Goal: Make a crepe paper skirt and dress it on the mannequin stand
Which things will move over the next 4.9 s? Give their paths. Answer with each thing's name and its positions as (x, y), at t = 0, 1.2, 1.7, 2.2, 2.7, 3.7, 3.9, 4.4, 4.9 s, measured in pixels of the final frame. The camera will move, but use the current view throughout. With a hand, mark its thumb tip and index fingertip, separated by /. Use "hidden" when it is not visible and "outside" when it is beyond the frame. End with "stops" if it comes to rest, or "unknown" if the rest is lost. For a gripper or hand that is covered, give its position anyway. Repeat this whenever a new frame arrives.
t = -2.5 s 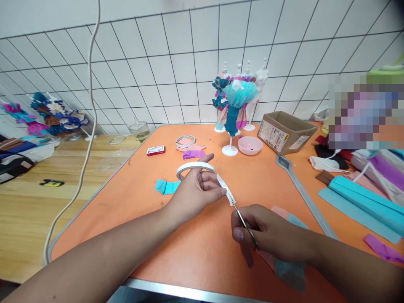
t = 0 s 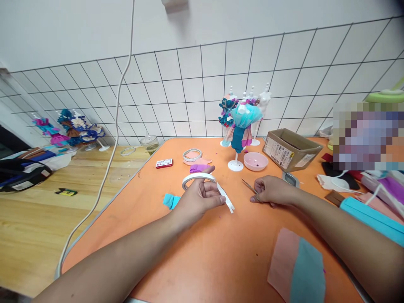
small metal scissors: (252, 190) (248, 193) (249, 194) (252, 187) (251, 192) (248, 188) (257, 182) (245, 236) (247, 234)
left hand: (227, 198)/(209, 165) (225, 196)/(210, 166) (225, 197)/(210, 166) (227, 197)/(213, 167) (227, 197)/(218, 172) (224, 193)/(217, 171) (223, 192)/(216, 170) (226, 196)/(220, 172) (229, 201)/(215, 169)
right hand: (252, 200)/(263, 192) (255, 200)/(256, 196) (257, 197)/(258, 194) (257, 195)/(259, 195) (263, 196)/(262, 199) (254, 193)/(251, 189) (253, 195)/(255, 193) (239, 250)/(236, 247) (241, 247)/(235, 244)

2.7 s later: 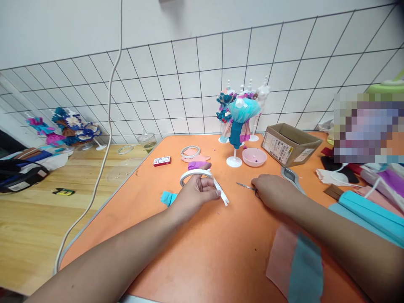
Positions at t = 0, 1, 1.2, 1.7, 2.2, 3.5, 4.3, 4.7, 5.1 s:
small metal scissors: (249, 188) (247, 184) (255, 178) (243, 232) (245, 230) stops
left hand: (224, 193)/(216, 168) (221, 189)/(214, 167) (220, 188)/(213, 166) (224, 192)/(218, 168) (227, 197)/(212, 165) (231, 201)/(215, 166) stops
right hand: (261, 191)/(260, 195) (252, 189)/(249, 184) (251, 190)/(253, 189) (236, 246)/(233, 243) (239, 243)/(232, 240) (238, 236)/(235, 239) (240, 239)/(244, 246) stops

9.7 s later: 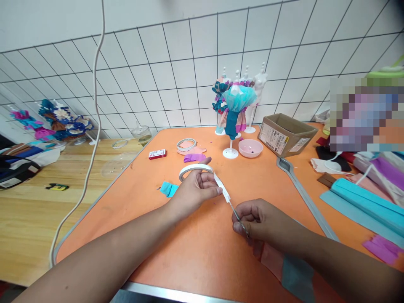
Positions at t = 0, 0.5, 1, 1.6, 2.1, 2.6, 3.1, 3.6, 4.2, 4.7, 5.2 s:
white double-sided tape roll: (196, 172) (192, 168) (204, 181) (207, 182) (194, 174) (203, 180) (202, 179) (206, 177) (197, 167) (200, 174) (203, 174)
small metal scissors: (238, 218) (247, 193) (252, 195) (253, 195) (238, 218) (257, 192) (248, 203) (249, 198) (256, 191) (241, 236) (240, 232)
left hand: (228, 190)/(215, 160) (220, 183)/(211, 153) (234, 206)/(216, 162) (235, 211)/(219, 164) (226, 195)/(208, 153) (235, 199)/(221, 164) (226, 184)/(226, 189) (226, 197)/(219, 185) (218, 186)/(212, 172) (223, 199)/(219, 178) (227, 199)/(220, 178)
right hand: (232, 226)/(238, 234) (236, 202)/(240, 205) (233, 209)/(243, 205) (239, 199)/(244, 199) (231, 233)/(234, 235) (237, 200)/(248, 197) (233, 216)/(244, 210) (232, 220)/(244, 208) (238, 195)/(245, 197) (234, 263)/(236, 261) (230, 253)/(234, 253)

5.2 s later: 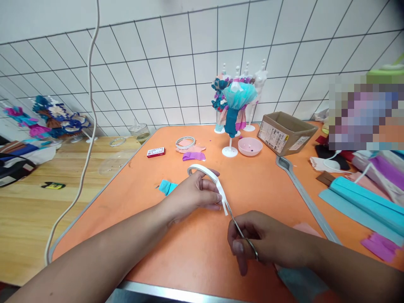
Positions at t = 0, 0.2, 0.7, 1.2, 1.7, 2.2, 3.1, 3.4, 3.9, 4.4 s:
white double-sided tape roll: (203, 173) (203, 174) (204, 175) (204, 174) (204, 174) (205, 174) (209, 179) (213, 182) (201, 171) (205, 174)
small metal scissors: (240, 231) (239, 229) (239, 224) (240, 222) (240, 223) (240, 225) (247, 198) (247, 203) (252, 206) (243, 224)
left hand: (226, 198)/(219, 176) (226, 199)/(219, 177) (228, 200)/(220, 178) (228, 200)/(219, 177) (227, 200)/(219, 177) (226, 199)/(219, 177) (230, 208)/(226, 182) (231, 215)/(230, 185) (224, 193)/(218, 172) (227, 199)/(221, 176)
right hand: (229, 252)/(233, 252) (229, 249)/(233, 250) (229, 241)/(234, 247) (229, 240)/(237, 245) (229, 240)/(238, 247) (230, 241)/(236, 248) (232, 208)/(234, 208) (235, 211)/(235, 212) (237, 216)/(230, 214) (232, 244)/(235, 251)

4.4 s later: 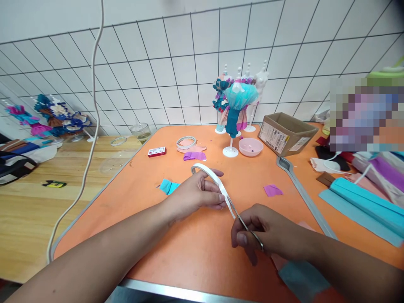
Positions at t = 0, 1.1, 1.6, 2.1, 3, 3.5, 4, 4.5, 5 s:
white double-sided tape roll: (206, 173) (210, 176) (209, 176) (210, 175) (211, 174) (206, 170) (211, 174) (212, 176) (214, 176)
small metal scissors: (244, 223) (242, 226) (242, 228) (243, 227) (242, 225) (252, 210) (244, 225) (241, 227) (238, 225)
left hand: (228, 199)/(222, 175) (233, 208)/(226, 181) (232, 206)/(226, 179) (232, 206)/(226, 179) (225, 201)/(226, 174) (223, 189)/(222, 170) (231, 201)/(227, 175) (234, 207)/(230, 177) (234, 209)/(232, 178)
right hand: (233, 242)/(236, 250) (230, 240)/(238, 246) (230, 241)/(239, 247) (230, 240)/(241, 247) (234, 240)/(240, 246) (238, 221)/(238, 229) (233, 241)/(241, 250) (232, 241)/(241, 246) (231, 239)/(241, 242)

